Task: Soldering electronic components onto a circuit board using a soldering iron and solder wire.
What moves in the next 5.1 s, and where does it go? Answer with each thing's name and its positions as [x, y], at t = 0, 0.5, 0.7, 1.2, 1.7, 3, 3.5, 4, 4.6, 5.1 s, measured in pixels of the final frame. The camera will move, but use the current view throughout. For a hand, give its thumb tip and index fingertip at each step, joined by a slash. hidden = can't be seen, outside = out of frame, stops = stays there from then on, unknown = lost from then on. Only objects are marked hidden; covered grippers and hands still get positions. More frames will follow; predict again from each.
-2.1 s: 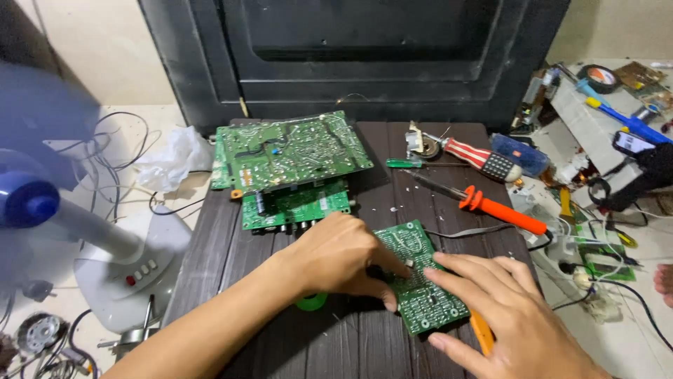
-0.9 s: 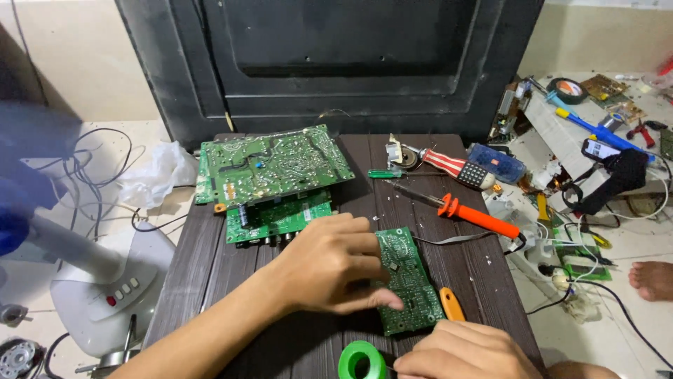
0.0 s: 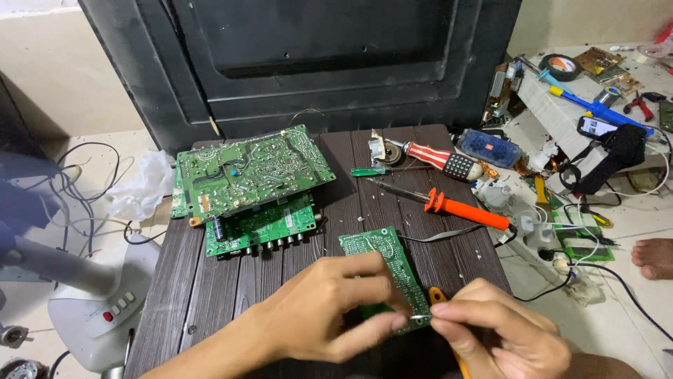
left hand: [400, 321]/[401, 316] [378, 275]/[370, 272] [374, 275]/[353, 275] [385, 278]/[366, 277] [374, 279]/[368, 276] [376, 269]/[374, 266] [377, 268]/[372, 263] [376, 267]/[369, 261] [377, 267]/[358, 267] [368, 272]/[359, 270]
right hand: [435, 317]/[436, 305] [385, 331]/[391, 280] [381, 346]/[390, 278] [381, 344]/[395, 279] [384, 341]/[393, 276] [379, 344]/[390, 275] [385, 335]/[394, 272] [385, 333]/[394, 271] [386, 332]/[394, 278] [387, 333]/[395, 278]

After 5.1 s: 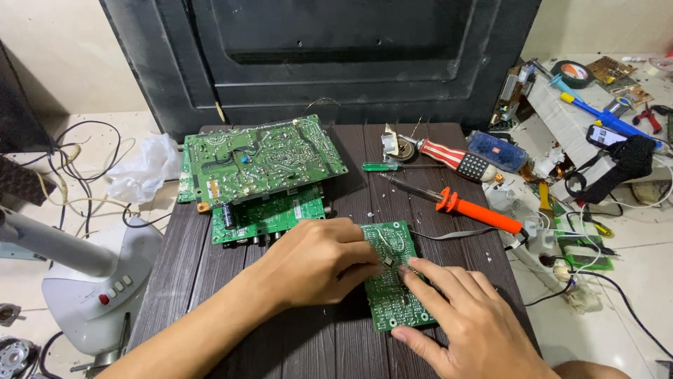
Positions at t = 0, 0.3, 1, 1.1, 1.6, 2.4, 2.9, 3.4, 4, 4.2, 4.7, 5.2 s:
orange-handled soldering iron: [457, 204] [457, 204] [457, 204] [457, 204] [457, 204] [457, 204] [457, 204] [457, 204] [457, 204] [457, 204] [466, 212] [555, 200]
left hand: [381, 269]/[371, 266] [381, 273]/[377, 272] [375, 262]/[367, 261] [379, 254]/[369, 254] [368, 229]/[370, 226] [41, 228]/[71, 226] [426, 279]/[405, 292] [388, 262]/[391, 261] [394, 267]/[395, 267] [396, 272]/[396, 273] [379, 263]/[380, 272] [387, 259]/[376, 266]
right hand: [395, 331]/[405, 275] [394, 329]/[403, 272] [395, 331]/[401, 268] [395, 330]/[402, 268] [395, 329]/[400, 267] [396, 325]/[400, 262] [398, 330]/[418, 298] [399, 326]/[407, 273] [431, 307]/[428, 254] [479, 241]/[487, 210] [490, 243]/[489, 215] [601, 293]/[591, 216]

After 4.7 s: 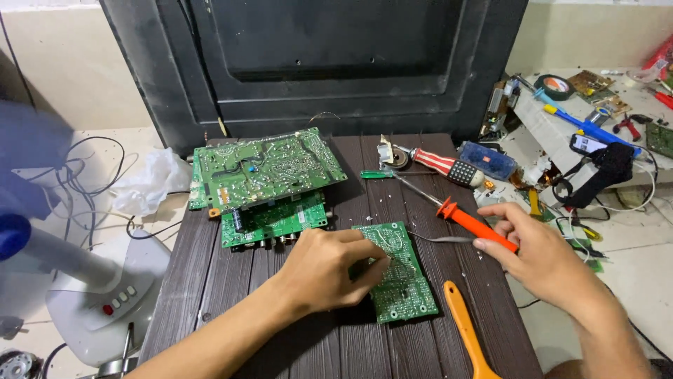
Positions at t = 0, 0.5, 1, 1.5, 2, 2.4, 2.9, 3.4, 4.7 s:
orange-handled soldering iron: [456, 214] [532, 198] [597, 228] [505, 241] [494, 242] stops
left hand: [378, 259]/[379, 267] [385, 255]/[375, 262] [382, 258]/[368, 263] [384, 258]/[365, 264] [386, 257]/[374, 260] [385, 257]/[372, 261] [384, 258]/[372, 261] [384, 257]/[368, 262] [386, 257]/[364, 266]
right hand: [480, 242]/[478, 216] [577, 280]/[565, 212] [666, 253]/[632, 252] [560, 225]/[548, 223] [538, 225]/[532, 224] stops

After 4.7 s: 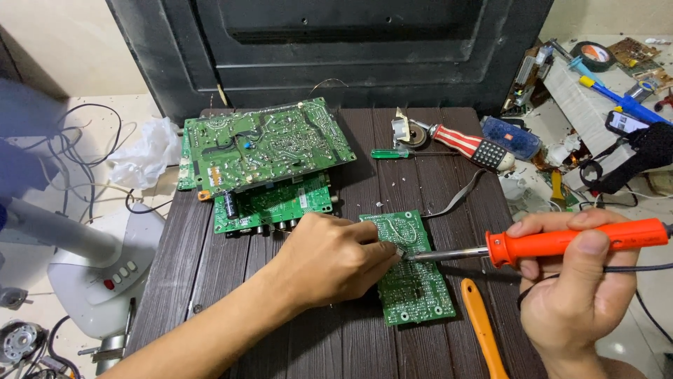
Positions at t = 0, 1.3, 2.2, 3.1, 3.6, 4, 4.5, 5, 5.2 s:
orange-handled soldering iron: [526, 246] [528, 247] [529, 246] [528, 236] stops
left hand: [398, 253]/[372, 261] [398, 256]/[374, 261] [377, 257]/[357, 264] [361, 263]/[364, 261] [363, 262]/[359, 263] [363, 262]/[358, 265] [365, 268]/[361, 265] stops
right hand: [593, 231]/[579, 226] [597, 231]/[582, 227] [596, 230]/[582, 226] [580, 203]/[576, 212] [568, 198]/[568, 210] [564, 198]/[567, 207] [569, 201]/[574, 206] [570, 201]/[570, 209] [574, 202]/[578, 209]

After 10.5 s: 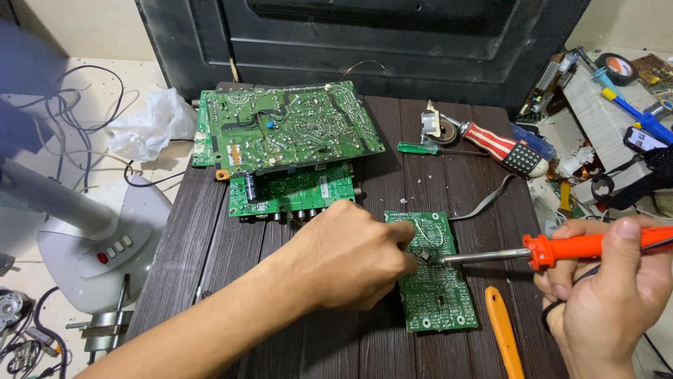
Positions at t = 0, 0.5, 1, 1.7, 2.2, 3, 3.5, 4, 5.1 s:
small green circuit board: [432, 272] [433, 271] [433, 271] [432, 271] [432, 271] [434, 271] [445, 268] [448, 260] [449, 259]
orange-handled soldering iron: [555, 249] [555, 250] [557, 249] [553, 250] [573, 248] [602, 231] [587, 250] [573, 284] [575, 296]
left hand: [389, 270]/[375, 267] [389, 270]/[376, 267] [387, 270]/[375, 267] [388, 268]/[375, 266] [386, 269]/[378, 265] [383, 264]/[379, 266] [419, 269]/[392, 279] [436, 275]/[420, 279] [443, 277]/[411, 294]
right hand: [628, 222]/[619, 229] [628, 222]/[619, 231] [630, 220]/[621, 227] [625, 223]/[615, 228] [668, 240]/[591, 237] outside/[650, 229] [617, 245]/[618, 240] [624, 285]/[588, 275] [615, 286]/[597, 286]

